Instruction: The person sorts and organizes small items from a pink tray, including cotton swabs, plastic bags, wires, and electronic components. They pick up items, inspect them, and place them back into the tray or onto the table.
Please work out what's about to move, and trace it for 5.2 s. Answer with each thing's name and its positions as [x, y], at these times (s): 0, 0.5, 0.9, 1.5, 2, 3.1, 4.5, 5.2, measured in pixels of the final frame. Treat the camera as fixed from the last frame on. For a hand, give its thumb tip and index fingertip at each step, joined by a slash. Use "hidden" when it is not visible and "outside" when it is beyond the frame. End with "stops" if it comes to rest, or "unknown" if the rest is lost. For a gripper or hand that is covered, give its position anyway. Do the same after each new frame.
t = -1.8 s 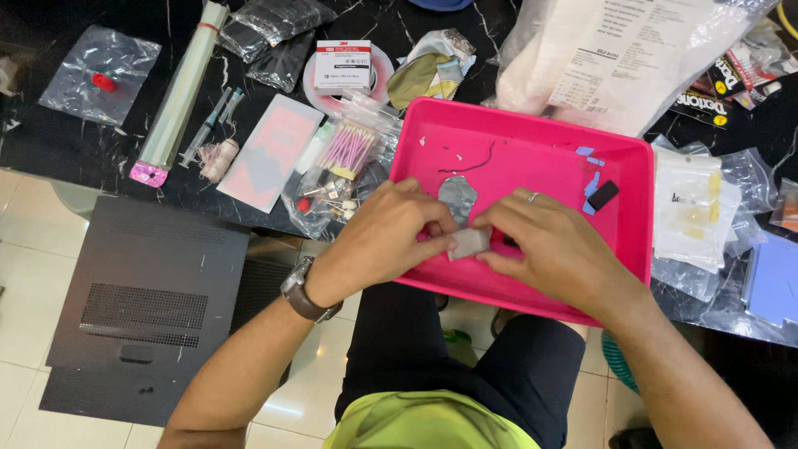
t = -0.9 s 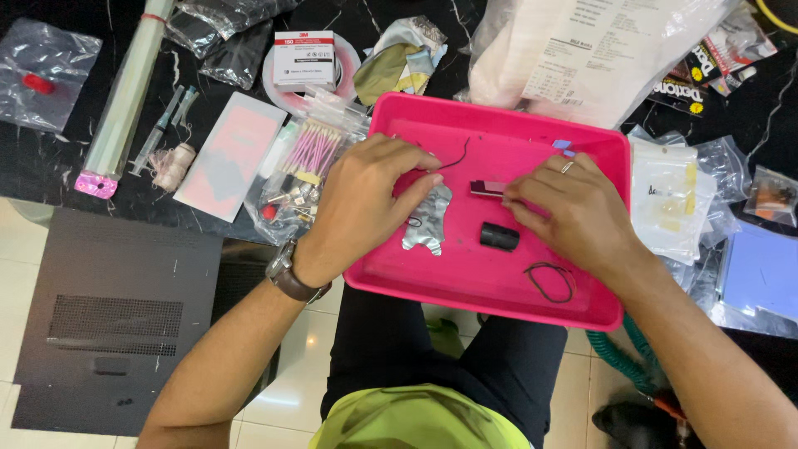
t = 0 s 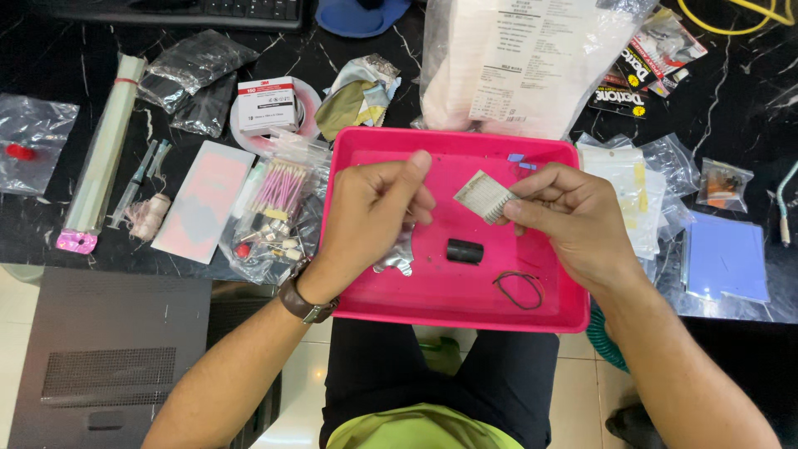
small silver heatsink: [485, 197] [491, 183] [494, 184] [496, 189] [501, 188] [478, 224] stops
crumpled silver foil piece: [397, 249] [397, 249] [397, 249] [386, 260] [408, 244] [557, 189] outside hidden
left hand: [426, 159]/[434, 201] [446, 170]/[438, 158] [393, 279]/[424, 207] [391, 267]/[409, 219] [403, 231]/[402, 222] [488, 189]/[499, 165] [739, 166]/[743, 163] [738, 164]/[743, 164]
right hand: [504, 208]/[511, 191] [510, 194]/[522, 180] [513, 196]/[524, 180] [512, 201]/[525, 185] [517, 198]/[527, 184] [560, 187]/[561, 177] outside outside

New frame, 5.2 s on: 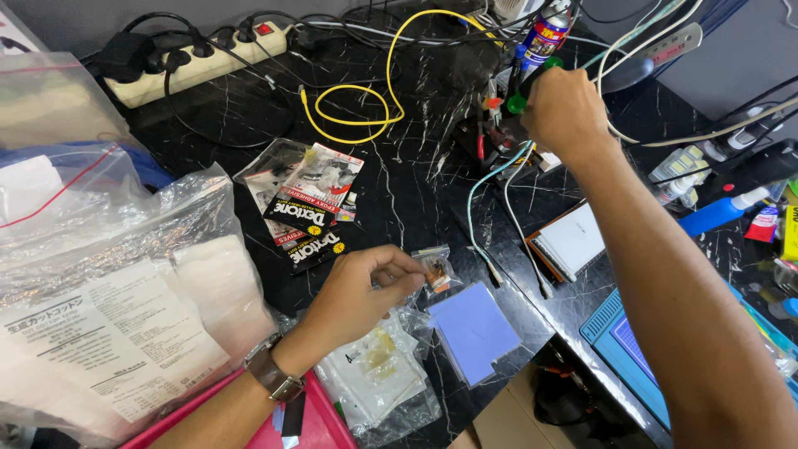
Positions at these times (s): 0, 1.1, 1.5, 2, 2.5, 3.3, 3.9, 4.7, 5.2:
flat black rectangular pad: [293, 415] [293, 415] [293, 415] [293, 415] [293, 415] outside outside outside outside
left hand: [421, 282]/[426, 278] [414, 284]/[416, 286] [409, 287]/[412, 280] [379, 307]/[380, 299] outside/[211, 418] outside outside outside outside
right hand: [538, 119]/[533, 113] [530, 114]/[528, 117] [516, 134]/[507, 133] [477, 138]/[480, 137] [323, 390]/[316, 373] outside outside outside outside

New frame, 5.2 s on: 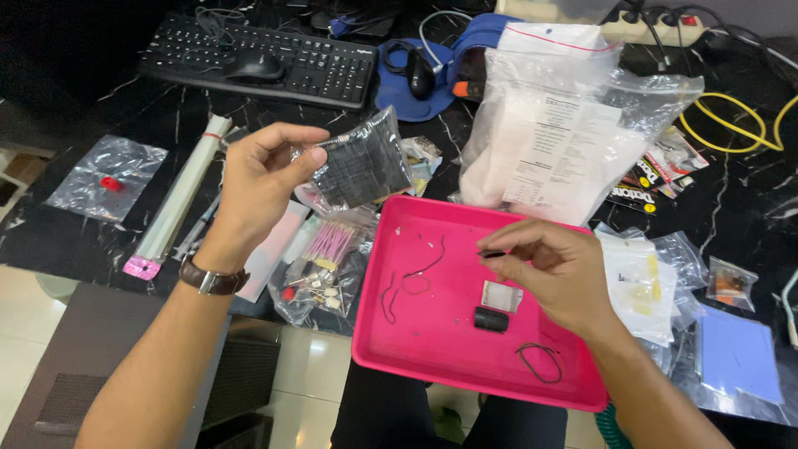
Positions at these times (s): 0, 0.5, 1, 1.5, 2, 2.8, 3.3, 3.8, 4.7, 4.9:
flat black rectangular pad: [494, 254] [557, 214] [534, 232] [543, 232] [552, 231] [333, 139] [325, 142] [342, 193] [583, 211] [572, 219]
clear bag of stacked black pads: [362, 165] [463, 233] [483, 244] [488, 248] [333, 105] [327, 129] stops
clear bag of fanned black pads: [269, 161] [269, 161] [269, 161] [269, 161] [269, 161] [269, 161] [271, 144] [337, 115] [543, 231] [544, 234]
left hand: [328, 155]/[323, 132] [441, 214]/[446, 195] [462, 228]/[480, 208] [464, 266]/[480, 224] [312, 124]/[321, 94] [262, 148]/[254, 121] [277, 157]/[273, 162] [343, 95]/[343, 105] [515, 215]/[526, 198] [513, 216]/[528, 197]
right hand: [485, 266]/[491, 243] [557, 217]/[561, 206] [539, 230]/[539, 223] [532, 261]/[539, 259] [556, 224]/[552, 231] [329, 137]/[337, 131] [323, 137]/[332, 134] [340, 194]/[343, 177] [597, 212]/[601, 208] [578, 218]/[588, 212]

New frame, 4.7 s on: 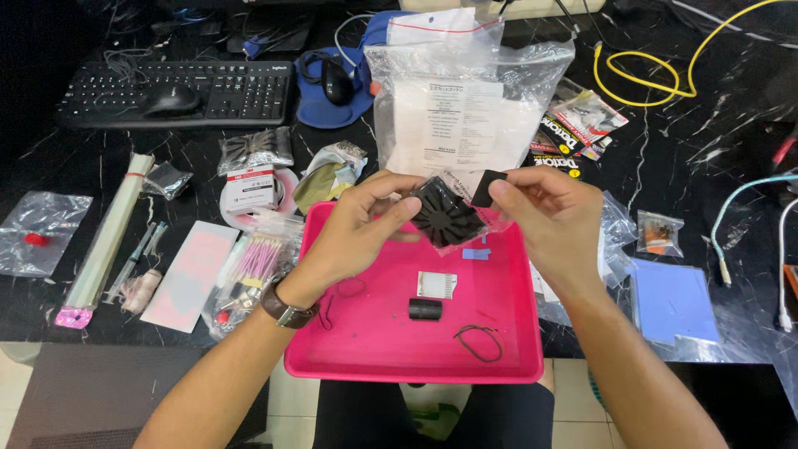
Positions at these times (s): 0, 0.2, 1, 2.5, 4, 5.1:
small silver heatsink: [436, 284] [436, 284] [436, 284] [436, 284] [436, 284] [468, 270]
flat black rectangular pad: [487, 188] [476, 197] [473, 211] hidden hidden hidden
clear bag of fanned black pads: [446, 213] [446, 217] [443, 232] [414, 242] [199, 159] [199, 159]
left hand: [418, 202]/[430, 185] [415, 203]/[431, 183] [417, 210]/[433, 196] [396, 218]/[397, 199] [313, 190]/[311, 182] [324, 278]/[327, 273]
right hand: [498, 187]/[503, 182] [479, 196]/[489, 188] [477, 205]/[482, 204] [440, 228]/[444, 207] [461, 265]/[459, 260] [483, 293]/[483, 259]

